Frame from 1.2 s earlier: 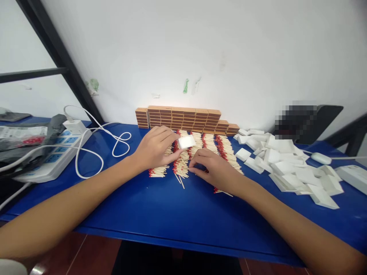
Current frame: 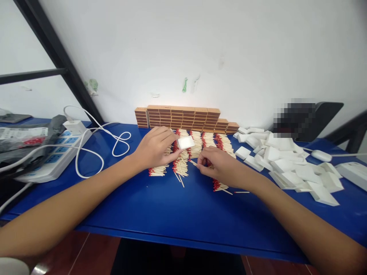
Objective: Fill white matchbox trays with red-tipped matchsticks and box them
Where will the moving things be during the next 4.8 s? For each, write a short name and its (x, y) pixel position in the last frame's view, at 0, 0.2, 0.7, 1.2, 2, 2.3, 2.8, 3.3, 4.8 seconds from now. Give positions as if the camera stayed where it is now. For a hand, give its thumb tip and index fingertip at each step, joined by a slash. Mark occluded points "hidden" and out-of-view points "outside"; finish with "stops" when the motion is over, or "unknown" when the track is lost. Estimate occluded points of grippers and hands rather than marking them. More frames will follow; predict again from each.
white matchbox tray: (186, 142) (186, 143) (186, 143) (186, 145) (187, 145) (187, 145) (188, 147) (192, 155) (188, 149)
small bunch of red-tipped matchsticks: (195, 163) (196, 162) (192, 178) (192, 179) (194, 170) (195, 170) (197, 159) (192, 157) hidden
left hand: (182, 150)/(181, 141) (182, 150)/(181, 142) (182, 151)/(181, 142) (182, 152)/(181, 143) (182, 153)/(181, 144) (183, 153)/(181, 144) (184, 155)/(183, 145) (186, 161)/(190, 151) (182, 155)/(183, 146)
right hand: (199, 165)/(203, 169) (200, 163)/(204, 168) (197, 176)/(198, 179) (195, 177)/(197, 180) (198, 168)/(202, 172) (198, 169)/(198, 168) (200, 157)/(204, 161) (198, 154)/(199, 158) (190, 174)/(193, 177)

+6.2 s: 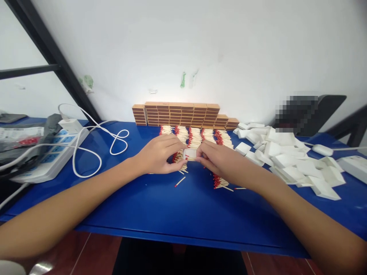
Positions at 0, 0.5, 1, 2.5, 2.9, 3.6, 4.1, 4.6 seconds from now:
white matchbox tray: (191, 154) (192, 155) (191, 156) (187, 146) (188, 147) stops
left hand: (186, 161)/(190, 151) (186, 162)/(190, 152) (186, 161)/(191, 151) (183, 153)/(184, 144) (182, 153)/(183, 144) (183, 155)/(184, 146) stops
right hand: (199, 158)/(202, 161) (198, 157)/(200, 160) (198, 160)/(201, 162) (186, 175)/(188, 176) (185, 174)/(187, 174) (187, 177)/(186, 178) (186, 176)/(188, 174) (186, 176)/(185, 176)

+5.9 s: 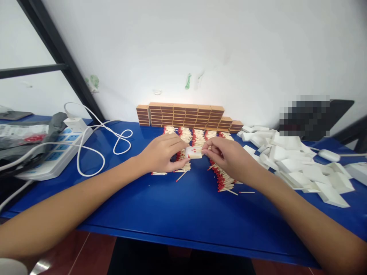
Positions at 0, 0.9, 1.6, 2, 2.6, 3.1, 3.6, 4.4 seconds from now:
right hand: (204, 151)/(206, 154) (200, 155)/(200, 156) (187, 178)/(182, 175) (187, 178)/(188, 182) (187, 180)/(191, 183) (195, 168)/(196, 170) (191, 181)/(192, 186) (194, 177)/(197, 182)

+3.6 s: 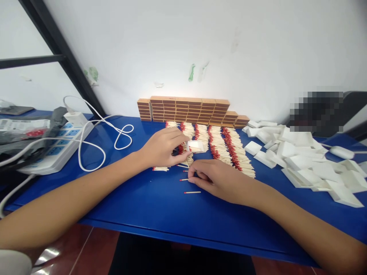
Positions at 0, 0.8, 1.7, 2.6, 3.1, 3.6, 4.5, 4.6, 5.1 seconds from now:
white matchbox tray: (196, 146) (196, 146) (196, 147) (199, 152) (195, 142) stops
small bunch of red-tipped matchsticks: (185, 180) (189, 176) (190, 187) (201, 152) hidden hidden hidden hidden hidden
left hand: (191, 153)/(191, 143) (191, 154)/(191, 144) (191, 154)/(192, 145) (194, 160)/(198, 148) (190, 149)/(189, 138) stops
right hand: (193, 178)/(194, 183) (196, 174)/(199, 179) (192, 186)/(200, 191) (206, 152)/(208, 156) (196, 163)/(197, 166) (192, 170)/(194, 172) (190, 173)/(189, 169) (191, 173)/(191, 171) (193, 175)/(193, 179)

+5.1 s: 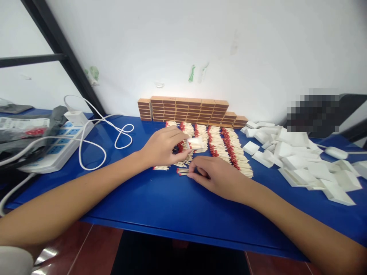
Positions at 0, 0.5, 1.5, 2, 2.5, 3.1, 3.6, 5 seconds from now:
small bunch of red-tipped matchsticks: (183, 172) (183, 174) (183, 176) (184, 177) (188, 170) (202, 144) (200, 147) hidden
right hand: (192, 173)/(193, 177) (189, 176)/(191, 176) (191, 175)/(191, 177) (191, 175)/(191, 178) (194, 167)/(194, 169) (208, 143)/(210, 146) (206, 146)/(207, 148) (184, 167)/(185, 170)

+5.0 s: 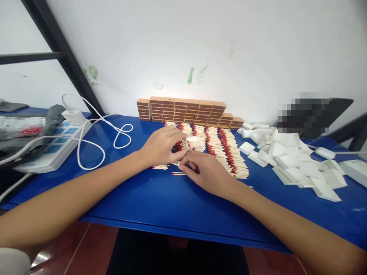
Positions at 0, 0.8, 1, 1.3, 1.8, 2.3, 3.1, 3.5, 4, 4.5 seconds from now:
white matchbox tray: (194, 142) (192, 139) (193, 140) (193, 140) (193, 142) (196, 147) stops
small bunch of red-tipped matchsticks: (179, 173) (179, 173) (178, 175) (179, 178) (192, 159) (199, 146) stops
left hand: (188, 148)/(188, 139) (189, 147)/(187, 137) (189, 147)/(187, 136) (189, 147)/(187, 138) (189, 148)/(187, 139) (191, 154)/(191, 145) (191, 155)/(194, 146) stops
right hand: (183, 167)/(184, 170) (186, 170)/(186, 173) (183, 175)/(185, 176) (183, 175)/(186, 179) (197, 158)/(198, 160) (206, 145)/(208, 147) (205, 147)/(206, 148) stops

